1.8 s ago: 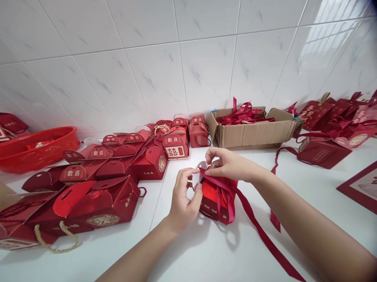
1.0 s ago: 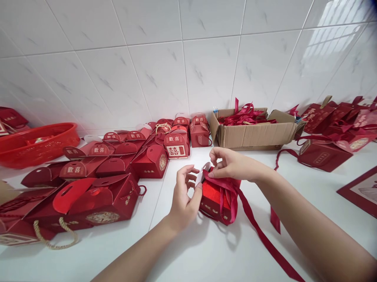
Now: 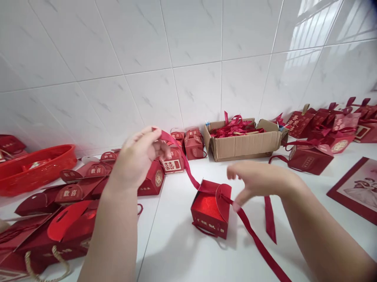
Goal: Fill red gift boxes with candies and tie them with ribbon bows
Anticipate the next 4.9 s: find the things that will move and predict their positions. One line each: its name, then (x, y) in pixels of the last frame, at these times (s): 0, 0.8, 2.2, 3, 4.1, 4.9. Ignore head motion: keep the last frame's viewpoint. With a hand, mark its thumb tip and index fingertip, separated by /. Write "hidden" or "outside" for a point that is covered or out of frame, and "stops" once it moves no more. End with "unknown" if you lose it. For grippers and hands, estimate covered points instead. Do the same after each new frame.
red satin ribbon: (203, 190) (189, 195) (198, 187) (196, 188) (193, 198) (200, 191)
left hand: (164, 134)/(166, 144) (131, 130)/(131, 135) (163, 139)/(161, 123) (173, 134)/(170, 121) (184, 141)/(173, 138) (196, 153)/(195, 151)
right hand: (228, 207)/(229, 183) (228, 189)/(227, 191) (234, 140)/(230, 139) (213, 132)/(214, 134) (204, 141)/(203, 142) (196, 140)/(200, 153)

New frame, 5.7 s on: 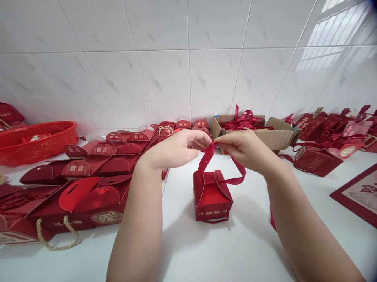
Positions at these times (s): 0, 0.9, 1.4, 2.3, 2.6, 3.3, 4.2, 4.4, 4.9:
small red gift box with gold lettering: (212, 197) (215, 208) (219, 210) (228, 220) (229, 225) (233, 224) (249, 203) (302, 160) (305, 155)
red satin ribbon: (211, 153) (209, 173) (213, 181) (221, 198) (221, 201) (225, 194) (245, 183) (303, 148) (310, 144)
left hand: (204, 154)/(216, 152) (135, 173)/(133, 165) (127, 187)/(128, 182) (200, 209)/(201, 218) (204, 225)/(209, 233) (220, 204)/(231, 201) (207, 193)/(202, 176) (212, 198)/(208, 183) (210, 200)/(212, 193)
right hand: (221, 144)/(214, 153) (269, 164)/(269, 175) (302, 182)/(301, 192) (250, 211)/(257, 224) (260, 207)/(266, 216) (236, 211)/(240, 213) (261, 208)/(271, 165) (282, 181)/(310, 160) (187, 155)/(194, 135)

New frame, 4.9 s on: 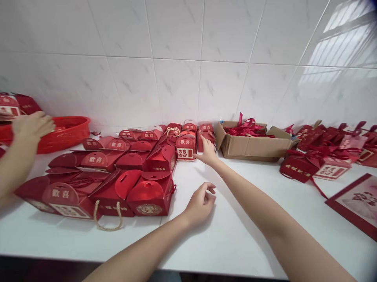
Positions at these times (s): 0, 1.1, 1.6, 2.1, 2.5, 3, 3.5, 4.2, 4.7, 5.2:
red gift box with double-happiness label: (186, 146) (233, 192) (233, 192) (233, 192) (233, 192) (233, 192) (234, 188) (238, 189) stops
red satin ribbon: hidden hidden hidden (283, 111) (294, 121) (327, 122) (260, 168) (258, 171) (257, 170) (249, 171)
red satin ribbon: hidden hidden hidden hidden hidden (256, 149) (246, 160) stops
left hand: (214, 196)/(216, 190) (210, 200)/(213, 199) (206, 202)/(213, 197) (206, 199)/(204, 181) (262, 157)/(253, 133) (213, 127)/(202, 120) (234, 179)/(239, 164) (244, 164)/(237, 168) (239, 167)/(240, 170) (239, 169)/(235, 174)
right hand: (194, 155)/(200, 137) (252, 127)/(249, 127) unknown

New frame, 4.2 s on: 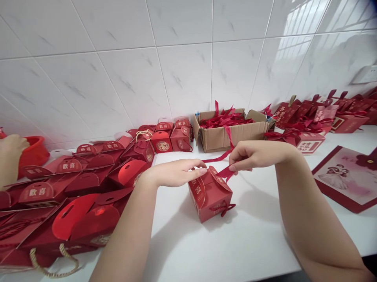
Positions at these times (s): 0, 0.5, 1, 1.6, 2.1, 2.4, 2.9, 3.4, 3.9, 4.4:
red gift box with double-happiness label: (210, 194) (210, 195) (210, 195) (210, 195) (209, 197) (214, 199) (211, 207) (210, 207) (208, 203) (194, 210)
red satin ribbon: (226, 172) (226, 171) (218, 172) (225, 173) (220, 149) (214, 174) (198, 184) (196, 186) (173, 179) (177, 179)
left hand: (208, 168)/(207, 170) (205, 171)/(210, 172) (207, 172)/(206, 177) (211, 170)/(206, 178) (196, 148)/(194, 155) (198, 190)/(187, 205) (182, 193)/(183, 211) (184, 178)/(183, 196) (131, 152)/(136, 163) (121, 111)/(122, 127)
right hand: (231, 171)/(242, 175) (231, 169)/(242, 174) (217, 175)/(227, 180) (218, 174)/(216, 170) (225, 132)/(228, 148) (209, 160)/(217, 172) (195, 185)/(209, 187) (189, 182)/(198, 190) (231, 171)/(225, 192) (212, 166)/(218, 170)

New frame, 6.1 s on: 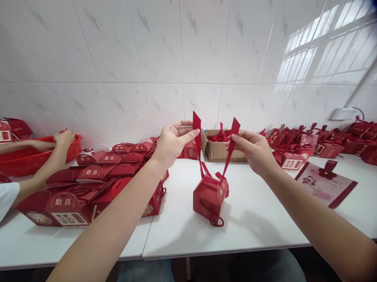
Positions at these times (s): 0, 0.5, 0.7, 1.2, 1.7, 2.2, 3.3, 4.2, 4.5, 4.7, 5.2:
red gift box with double-happiness label: (210, 198) (212, 195) (212, 194) (212, 194) (212, 195) (212, 196) (217, 207) (218, 202) (217, 200) (217, 197) (213, 195)
red satin ribbon: (218, 174) (219, 153) (220, 150) (222, 147) (215, 173) (216, 185) (215, 187) (215, 186) (215, 186) (216, 186) (213, 187)
left hand: (202, 131)/(197, 124) (221, 132)/(222, 122) (219, 123)/(216, 117) (222, 145)/(226, 141) (178, 162)/(182, 163) (195, 172)/(198, 165) (212, 192)/(220, 189) (205, 185)/(208, 189) (199, 184)/(200, 187) (204, 185)/(200, 191) (200, 183)/(194, 188)
right hand: (231, 135)/(230, 139) (218, 125)/(215, 137) (220, 126)/(220, 135) (229, 142)/(223, 143) (261, 176)/(269, 181) (256, 181)/(252, 173) (214, 191)/(216, 195) (226, 191)/(226, 194) (228, 185)/(230, 189) (226, 181)/(229, 186) (225, 190)/(225, 197)

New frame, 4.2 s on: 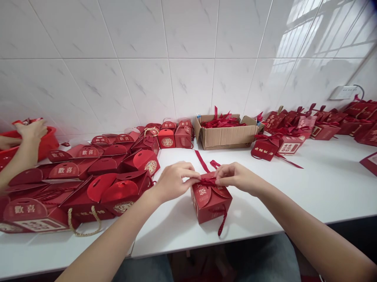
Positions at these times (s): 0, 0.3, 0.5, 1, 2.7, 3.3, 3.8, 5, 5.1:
red gift box with double-happiness label: (211, 199) (210, 197) (209, 196) (203, 195) (328, 132) (328, 132) hidden hidden hidden
red satin ribbon: (207, 180) (207, 179) (209, 179) (205, 181) (347, 128) hidden hidden hidden hidden
red satin ribbon: (206, 166) (206, 166) (206, 166) (206, 166) (206, 166) (206, 166) (206, 166) (235, 137) (234, 138)
red gift box with gold medallion and red cord: (127, 194) (127, 194) (127, 194) (127, 194) (127, 194) (174, 180) (171, 183) (206, 175) (205, 176)
red gift box with gold rope handle: (88, 200) (88, 200) (88, 200) (88, 200) (88, 200) (138, 177) (130, 186) (172, 159) (172, 159)
left hand: (196, 178)/(200, 182) (190, 178)/(191, 180) (195, 179)/(191, 186) (191, 176)/(185, 182) unknown
right hand: (220, 183)/(221, 187) (223, 177)/(225, 180) (221, 173)/(224, 177) (219, 182)/(220, 189) (305, 187)/(319, 189) (306, 187)/(319, 190) (229, 179)/(223, 176) (226, 122)/(222, 122) (224, 124)/(221, 125)

